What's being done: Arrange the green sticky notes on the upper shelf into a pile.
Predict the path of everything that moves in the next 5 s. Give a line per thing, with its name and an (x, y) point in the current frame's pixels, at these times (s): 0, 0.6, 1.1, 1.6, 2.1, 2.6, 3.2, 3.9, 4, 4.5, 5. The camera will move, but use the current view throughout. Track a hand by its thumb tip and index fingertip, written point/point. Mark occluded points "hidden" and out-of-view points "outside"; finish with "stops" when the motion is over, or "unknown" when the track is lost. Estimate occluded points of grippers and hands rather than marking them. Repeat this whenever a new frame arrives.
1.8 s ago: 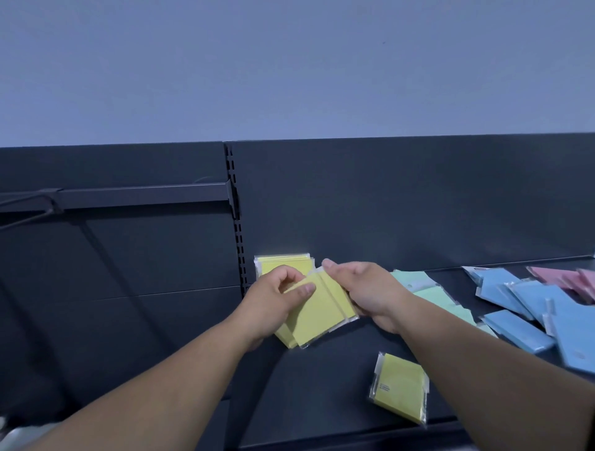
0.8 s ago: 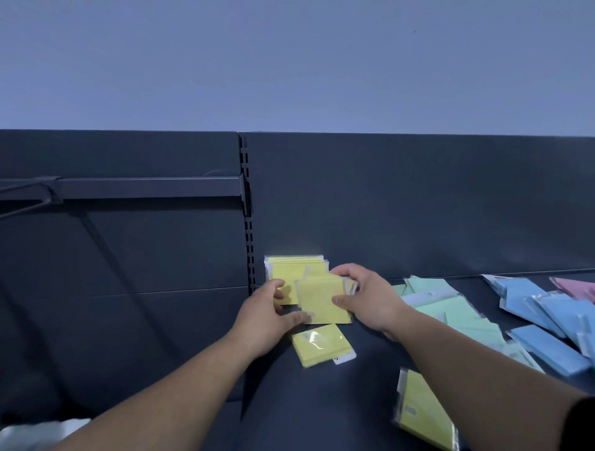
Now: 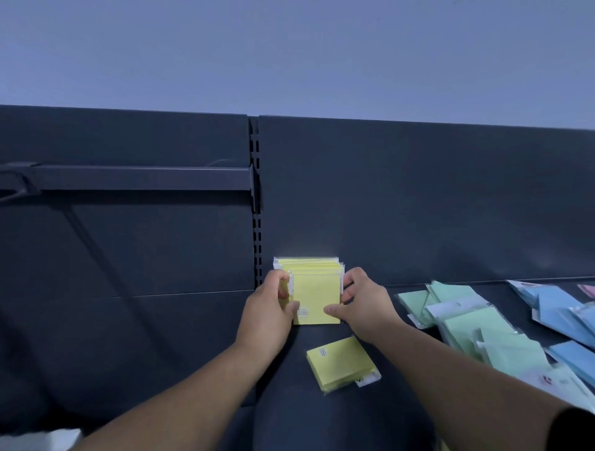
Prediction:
bunch of square yellow sticky note packs: (316, 298) (315, 294) (315, 284) (315, 284) (315, 284) (315, 284) (315, 284) (315, 284) (315, 284) hidden hidden
small yellow sticky note pack: (341, 364) (341, 364) (344, 360) (375, 346) (372, 313) (360, 331) (328, 326) (319, 305) stops
small yellow sticky note pack: (456, 442) (456, 442) (456, 442) (454, 435) (417, 342) (385, 317) (336, 324) hidden hidden hidden hidden
left hand: (296, 300)/(289, 277) (302, 308)/(284, 288) (369, 373)/(337, 335) (392, 380)/(364, 340) (401, 345)/(368, 295) (377, 353)/(360, 298) (323, 328)/(315, 299) (311, 313)/(296, 303) (312, 312)/(297, 302) (312, 306)/(295, 287) (415, 309)/(399, 283)
right hand: (324, 307)/(341, 288) (332, 307)/(349, 283) (390, 359)/(391, 331) outside/(441, 397) (429, 330)/(422, 331) (385, 333)/(376, 312) (338, 334)/(330, 319) (319, 317)/(338, 294) (319, 315)/(339, 293) (333, 319)/(349, 287) (449, 279)/(452, 266)

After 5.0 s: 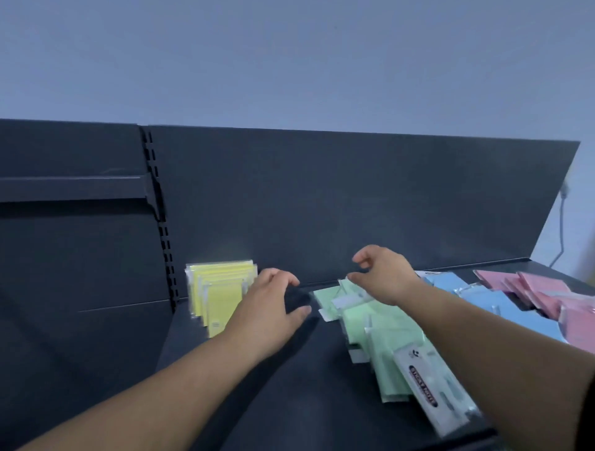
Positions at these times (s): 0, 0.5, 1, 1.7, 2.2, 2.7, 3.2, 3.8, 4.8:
large green sticky note pack: (365, 315) (372, 310) (386, 273) (403, 281) (416, 261) (418, 245) (407, 297) (407, 270) (419, 259)
large green sticky note pack: hidden hidden (379, 304) (363, 264) (382, 253) (398, 249) (400, 294) (404, 273) (415, 261)
square green sticky note pack with printed label: (437, 386) (437, 386) (437, 386) (437, 386) (437, 386) (437, 386) (437, 386) (439, 392) (431, 355)
square green sticky note pack: (391, 361) (391, 361) (391, 361) (391, 361) (391, 361) (391, 361) (391, 361) (396, 366) (410, 311)
left hand: (310, 301)/(299, 279) (361, 313)/(338, 296) (359, 276)/(361, 266) (356, 282)/(353, 249) (371, 246)/(372, 250) (418, 264)/(422, 252) (386, 270)/(388, 255) (406, 352)/(379, 342) (430, 340)/(393, 303)
right hand: (348, 272)/(354, 260) (381, 296)/(383, 282) (390, 265)/(387, 257) (405, 282)/(400, 268) (421, 242)/(417, 244) (412, 251)/(399, 249) (412, 297)/(406, 279) (416, 271)/(417, 265) (428, 261)/(429, 256)

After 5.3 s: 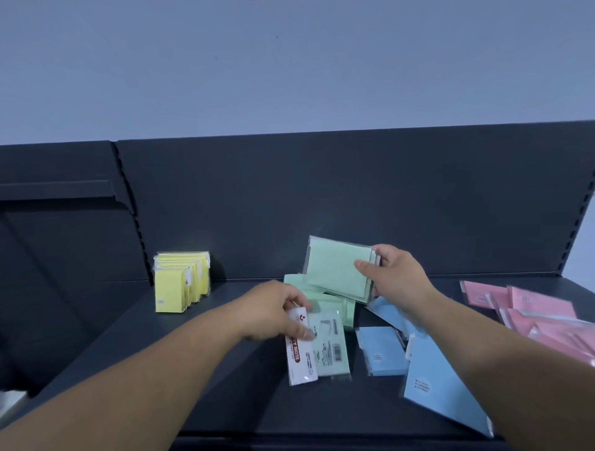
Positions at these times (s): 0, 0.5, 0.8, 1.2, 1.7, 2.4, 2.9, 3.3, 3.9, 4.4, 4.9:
large green sticky note pack: (340, 269) (355, 269) (355, 270) (351, 268) (341, 262) (330, 248) (317, 245) (276, 242) (251, 275) (242, 290) (251, 260)
large green sticky note pack: (342, 272) (356, 272) (356, 272) (352, 271) (342, 264) (330, 251) (317, 248) (277, 245) (252, 274) (242, 288) (251, 258)
square green sticky note pack with printed label: (317, 344) (335, 378) stops
large green sticky note pack: (276, 293) (276, 293) (276, 293) (273, 291) (277, 294) (273, 277) (238, 254) (227, 244) (200, 274) (201, 281) (220, 252)
square green sticky note pack: (325, 308) (320, 318) (317, 323) (330, 340) stops
left hand: (316, 338)/(312, 313) (290, 351)/(320, 337) (304, 331)/(296, 306) (298, 308)/(298, 299) (280, 289)/(271, 279) (280, 275)/(275, 284) (233, 259)/(230, 255) (244, 258)/(242, 265) (239, 255)/(220, 240) (238, 277)/(224, 266) (237, 258)/(229, 250)
right hand: (356, 259)/(361, 250) (371, 255)/(386, 246) (372, 256)/(383, 249) (369, 256)/(381, 248) (357, 248)/(360, 254) (344, 235)/(355, 233) (330, 237)/(346, 236) (277, 241)/(282, 242) (253, 280)/(238, 259) (249, 294)/(252, 280) (264, 262)/(272, 251)

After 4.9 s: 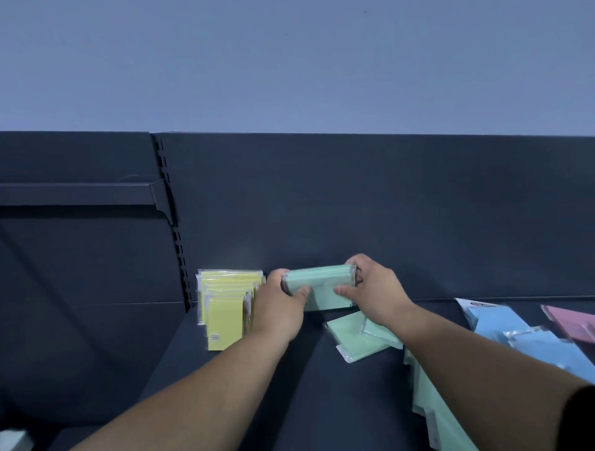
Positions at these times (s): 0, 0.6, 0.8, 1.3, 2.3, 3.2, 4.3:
large green sticky note pack: (319, 289) (322, 286) (324, 288) (328, 291) (344, 284) (344, 284) hidden
large green sticky note pack: (357, 337) (357, 337) (357, 337) (366, 343) (327, 306) (326, 312) (329, 302)
left hand: (304, 281)/(293, 272) (316, 300)/(294, 279) (314, 296)/(292, 279) (304, 283)/(292, 292) (324, 282)/(317, 281) (312, 319)/(288, 287) (315, 304)/(294, 283)
right hand: (335, 287)/(344, 274) (334, 288)/(358, 297) (336, 304)/(357, 302) (362, 349)/(353, 310) (370, 317)/(367, 282) (352, 328)/(360, 301) (380, 304)/(381, 277)

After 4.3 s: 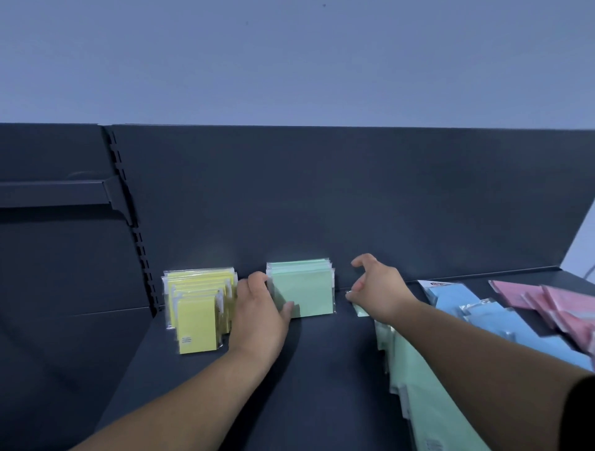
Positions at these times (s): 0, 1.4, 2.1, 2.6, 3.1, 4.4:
square green sticky note pack with printed label: (444, 428) (420, 408) (424, 409) (424, 409) (424, 409) (413, 347)
square green sticky note pack: (411, 372) (431, 306) (448, 279) (452, 290) (422, 289) (467, 299)
square green sticky note pack: (391, 338) (391, 338) (363, 314) (373, 285) (415, 276) (415, 296)
left hand: (289, 297)/(267, 277) (407, 359)/(376, 347) (360, 317)/(367, 308) (385, 297)/(362, 266) (396, 293)/(393, 281) (397, 317)/(396, 312)
right hand: (351, 291)/(351, 265) (426, 289)/(418, 277) (445, 272)/(442, 261) (438, 291)/(431, 278) (459, 289)/(454, 270) (466, 306)/(453, 283)

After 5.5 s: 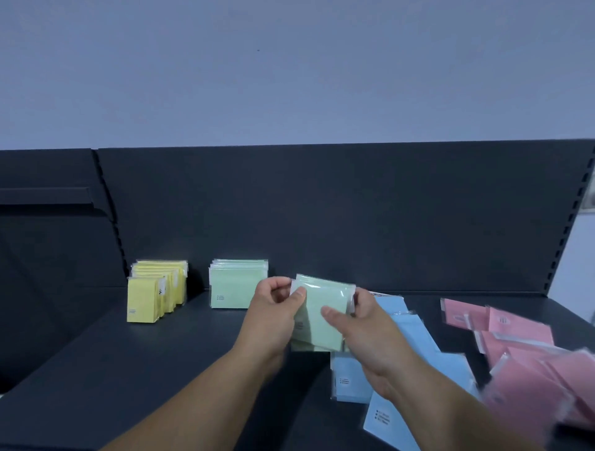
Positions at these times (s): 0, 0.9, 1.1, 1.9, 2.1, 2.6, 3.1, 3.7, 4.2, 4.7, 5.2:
square green sticky note pack with printed label: (321, 313) (266, 330) (247, 313) (230, 297) (229, 296) (226, 288) stops
square green sticky note pack: (324, 309) (268, 325) (250, 309) (232, 292) hidden hidden hidden hidden hidden hidden hidden
square green sticky note pack: (323, 312) (267, 327) (249, 310) (231, 294) hidden hidden hidden hidden hidden hidden hidden
small green sticky note pack: (318, 331) (318, 331) (318, 331) (318, 331) (318, 331) (309, 304) (351, 292) (328, 298) (284, 309) (229, 309) (224, 307)
small green sticky note pack: (300, 299) (300, 299) (300, 299) (300, 299) (300, 299) (300, 299) (308, 311) (306, 334) (262, 310) (216, 306) (220, 303)
left hand: (301, 284)/(293, 276) (265, 327)/(253, 299) (246, 311)/(235, 289) (228, 301)/(211, 287) (230, 296)/(206, 271) (276, 291)/(284, 276) (309, 303)/(289, 318) (308, 349)/(297, 311) (250, 293)/(247, 280) (214, 295)/(213, 274) (214, 310)/(204, 276)
right hand: (319, 307)/(326, 293) (279, 335)/(283, 306) (265, 318)/(270, 300) (248, 300)/(260, 281) (277, 294)/(281, 278) (302, 313)/(316, 286) (343, 296)/(355, 277) (317, 307)/(332, 274) (266, 323)/(279, 301) (224, 320)/(230, 298) (234, 316)/(254, 286)

